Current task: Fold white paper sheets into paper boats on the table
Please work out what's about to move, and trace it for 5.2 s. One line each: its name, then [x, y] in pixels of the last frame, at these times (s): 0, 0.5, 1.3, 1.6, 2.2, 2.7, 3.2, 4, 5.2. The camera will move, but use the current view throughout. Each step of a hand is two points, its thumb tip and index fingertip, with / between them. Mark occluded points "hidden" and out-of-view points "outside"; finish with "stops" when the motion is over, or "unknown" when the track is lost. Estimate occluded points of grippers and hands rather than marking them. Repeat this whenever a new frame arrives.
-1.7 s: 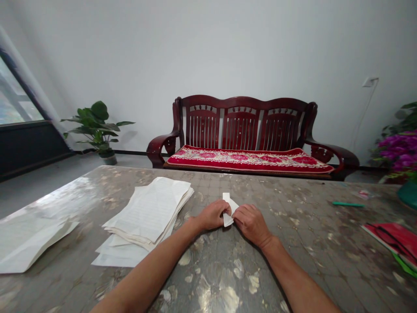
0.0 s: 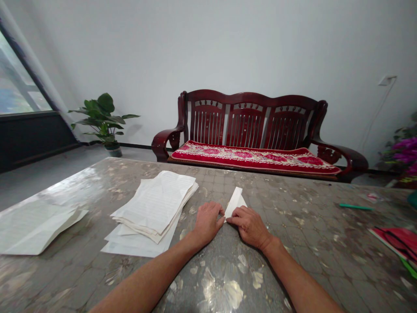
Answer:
folded white paper: [235, 203] [234, 205] [233, 204] [232, 204] [236, 203] [236, 206] [244, 199] [235, 208] [234, 203]
left hand: [222, 217]/[221, 215] [220, 217]/[222, 216] [221, 218]/[228, 216] [223, 218]/[230, 217] [234, 211]/[232, 199] [235, 210]/[233, 199] [236, 205]/[237, 203] [225, 213]/[230, 210] [229, 223]/[232, 206]
right hand: [236, 223]/[226, 223] [233, 221]/[227, 221] [236, 213]/[227, 209] [236, 211]/[230, 202] [241, 209]/[236, 201] [243, 209]/[238, 203] [244, 205]/[251, 191] [242, 211]/[234, 209] [236, 216]/[231, 218]

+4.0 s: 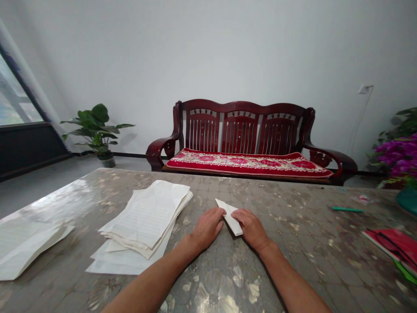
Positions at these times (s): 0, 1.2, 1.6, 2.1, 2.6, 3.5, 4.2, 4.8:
folded white paper: [230, 217] [228, 211] [229, 211] [229, 210] [228, 211] [229, 208] [232, 209] [230, 211]
left hand: [220, 222]/[225, 219] [225, 232]/[227, 215] [221, 231]/[226, 216] [215, 219]/[221, 214] [212, 220]/[219, 223] [219, 223]/[218, 224] [215, 221]/[220, 214] [216, 221]/[220, 211]
right hand: [238, 219]/[229, 217] [231, 224]/[226, 227] [230, 223]/[226, 224] [229, 223]/[224, 223] [224, 230]/[221, 227] [223, 222]/[225, 224] [226, 226]/[222, 226] [234, 217]/[232, 209]

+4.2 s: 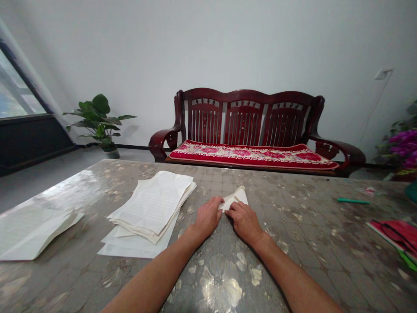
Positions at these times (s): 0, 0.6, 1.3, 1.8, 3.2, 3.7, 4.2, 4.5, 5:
left hand: [219, 210]/[223, 203] [219, 210]/[223, 201] [223, 213]/[229, 213] [222, 212]/[222, 212] [229, 209]/[226, 211] [222, 199]/[224, 200] [228, 211]/[232, 212] stops
right hand: [230, 215]/[225, 215] [237, 207]/[235, 199] [241, 209]/[233, 205] [240, 209]/[234, 208] [241, 211]/[236, 210] [244, 206]/[236, 199] [239, 210]/[233, 212] [239, 213]/[235, 212] [238, 212]/[238, 215]

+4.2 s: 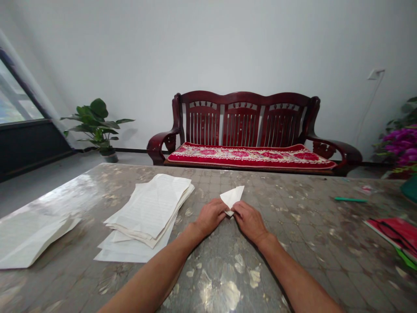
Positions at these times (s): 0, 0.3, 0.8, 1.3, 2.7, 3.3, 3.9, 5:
folded white paper: [232, 198] [231, 198] [230, 199] [232, 199] [229, 205] stops
left hand: [226, 213]/[230, 214] [229, 213]/[229, 215] [228, 212]/[229, 214] [231, 214]/[230, 206] [223, 195]/[220, 192] [226, 194]/[226, 192] [224, 191]/[224, 194] [225, 190]/[222, 193]
right hand: [237, 212]/[231, 214] [238, 215]/[233, 213] [236, 214]/[236, 217] [237, 214]/[236, 212] [237, 218]/[234, 197] [237, 217]/[232, 197] stops

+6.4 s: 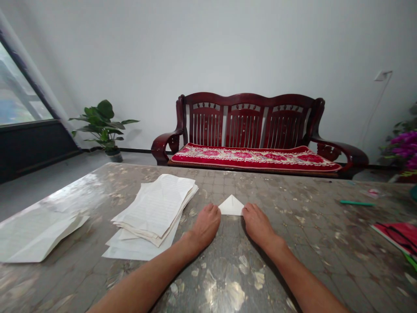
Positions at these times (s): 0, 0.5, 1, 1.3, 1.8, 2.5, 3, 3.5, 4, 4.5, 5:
folded white paper: [231, 206] [230, 206] [233, 205] [234, 206] [232, 207] [231, 205] [231, 202] [236, 212] [233, 214] stops
left hand: [217, 219]/[218, 219] [230, 226]/[223, 210] [236, 218]/[237, 204] [237, 222]/[234, 205] [222, 220]/[220, 205] [224, 212]/[226, 203] [229, 203]/[217, 187] [226, 207]/[233, 198] [218, 209]/[229, 205] [220, 211]/[228, 208] [223, 217]/[229, 211]
right hand: [249, 216]/[242, 216] [238, 211]/[237, 203] [238, 209]/[237, 203] [243, 216]/[242, 210] [251, 219]/[248, 217] [237, 214]/[240, 201] [241, 205]/[240, 207] [243, 205]/[239, 195] [246, 213]/[236, 205] [248, 219]/[235, 214] [247, 220]/[236, 219]

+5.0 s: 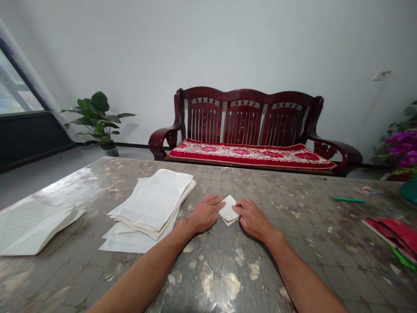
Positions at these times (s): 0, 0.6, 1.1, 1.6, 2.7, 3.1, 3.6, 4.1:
left hand: [220, 211]/[226, 206] [227, 221]/[233, 208] [224, 221]/[228, 212] [226, 220]/[228, 206] [229, 214]/[230, 201] [221, 205]/[222, 194] [220, 225]/[223, 203] [219, 217]/[223, 207]
right hand: [244, 215]/[233, 214] [240, 212]/[231, 207] [236, 212]/[231, 200] [230, 208]/[227, 202] [232, 215]/[230, 200] [233, 215]/[231, 201] [235, 214]/[231, 199] [234, 218]/[226, 211]

